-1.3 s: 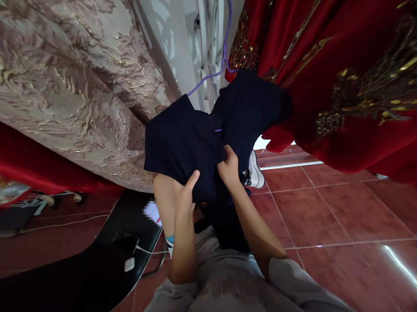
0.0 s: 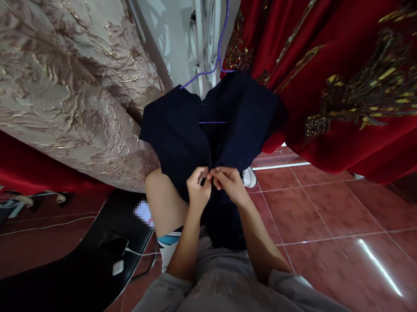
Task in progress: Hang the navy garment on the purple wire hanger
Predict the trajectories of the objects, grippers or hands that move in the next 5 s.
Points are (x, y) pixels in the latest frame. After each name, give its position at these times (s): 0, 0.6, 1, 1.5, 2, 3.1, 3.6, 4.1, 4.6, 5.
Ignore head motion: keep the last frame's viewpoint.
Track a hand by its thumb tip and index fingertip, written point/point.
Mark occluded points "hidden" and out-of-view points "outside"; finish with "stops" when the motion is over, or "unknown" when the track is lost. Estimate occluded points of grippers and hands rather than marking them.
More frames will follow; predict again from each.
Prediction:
navy garment: (210, 152) (212, 152) (215, 152) (223, 154) (222, 199) (215, 170) (214, 174) (234, 156) (227, 143) (247, 128)
purple wire hanger: (216, 88) (216, 88) (216, 88) (216, 88) (216, 88) (216, 88) (226, 94) (213, 86) (220, 82) (259, 32)
left hand: (211, 174)/(210, 174) (207, 146)/(209, 137) (180, 97)/(173, 93) (172, 155)/(173, 162) (213, 167)/(218, 165) (151, 145)/(152, 147) (174, 99)/(174, 91) (172, 90)/(171, 91) (173, 88)/(168, 101) (194, 75)/(193, 39)
right hand: (212, 167)/(210, 178) (216, 107)/(213, 130) (215, 138)/(214, 150) (227, 165)/(224, 175) (212, 183)/(208, 170) (244, 125)/(258, 136) (247, 143)/(244, 132) unknown

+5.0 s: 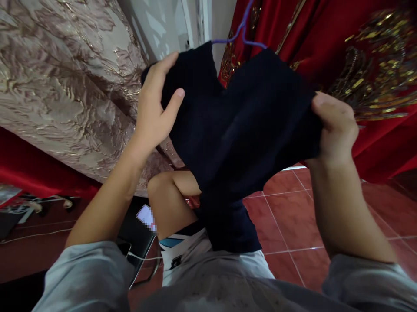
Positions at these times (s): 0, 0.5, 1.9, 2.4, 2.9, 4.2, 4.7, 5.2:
navy garment: (235, 134) (201, 196) (200, 157) (200, 155) (200, 153) (204, 151) (211, 163) (216, 194)
purple wire hanger: (240, 56) (164, 162) (189, 105) stops
left hand: (187, 93)/(186, 64) (180, 173)/(179, 170) (185, 167)/(170, 157) (195, 175)/(193, 175) (203, 176)/(202, 178) unknown
right hand: (311, 100)/(302, 111) (213, 190)/(211, 181) (247, 157)/(248, 159) (202, 169)/(205, 180) (199, 161)/(200, 171) (191, 163)/(197, 173) (210, 178)/(208, 165) (217, 191)/(216, 180)

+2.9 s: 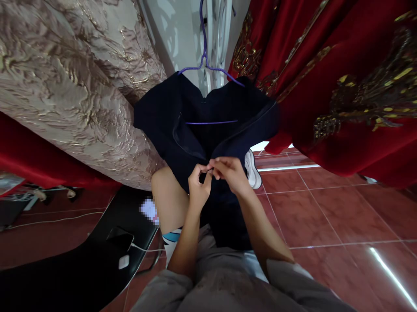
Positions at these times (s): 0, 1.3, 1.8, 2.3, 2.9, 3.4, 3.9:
navy garment: (208, 147) (214, 145) (222, 158) (225, 191) (222, 175) (214, 174) (214, 175)
purple wire hanger: (206, 91) (206, 91) (206, 91) (206, 91) (206, 91) (206, 91) (216, 91)
right hand: (209, 156)/(209, 166) (200, 157)/(206, 168) (221, 174)/(218, 160) (227, 188)/(225, 176) (226, 137)/(218, 128) (225, 126)/(226, 129) (231, 126)/(242, 138)

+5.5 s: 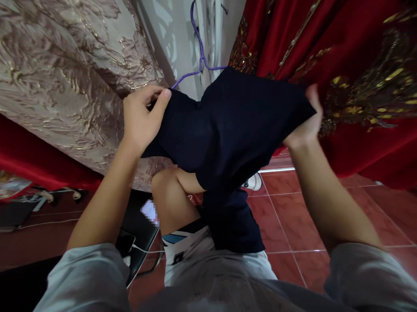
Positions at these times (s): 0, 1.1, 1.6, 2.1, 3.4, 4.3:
navy garment: (225, 139) (197, 179) (211, 149) (207, 147) (212, 151) (210, 149)
purple wire hanger: (203, 82) (206, 134) (218, 77) (219, 92) stops

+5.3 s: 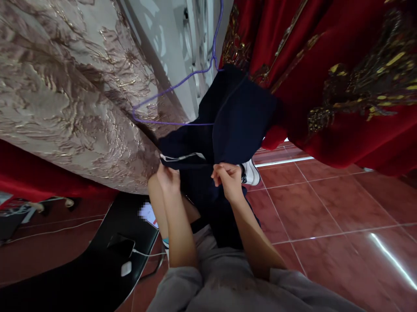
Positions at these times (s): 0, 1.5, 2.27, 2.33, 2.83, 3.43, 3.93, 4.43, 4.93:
navy garment: (218, 152) (211, 176) (221, 176) (219, 176) (239, 147) (222, 136) (235, 133) (211, 196) (206, 148)
purple wire hanger: (210, 91) (210, 91) (234, 88) (235, 88) (215, 78) (210, 75) (212, 33) (166, 184) (185, 72)
right hand: (212, 163)/(211, 177) (213, 123)/(210, 127) (244, 126)/(256, 133) (242, 127)/(251, 134) unknown

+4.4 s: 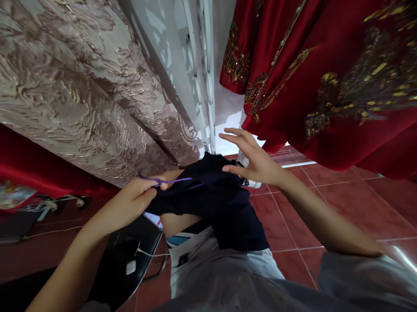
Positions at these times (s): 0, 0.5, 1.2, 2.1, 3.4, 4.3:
navy garment: (212, 195) (207, 150) (208, 153) (204, 149) (208, 145) (227, 199)
purple wire hanger: (171, 182) (189, 84) (201, 94) stops
left hand: (160, 188)/(165, 194) (154, 131)/(151, 112) (186, 149)/(186, 146) (211, 176)/(208, 181) (157, 128)/(160, 132) (212, 172)/(215, 180)
right hand: (224, 175)/(217, 150) (274, 70)/(263, 73) (276, 134)/(289, 127) (210, 174)/(212, 184) (198, 158)/(202, 170) (207, 187)/(209, 191)

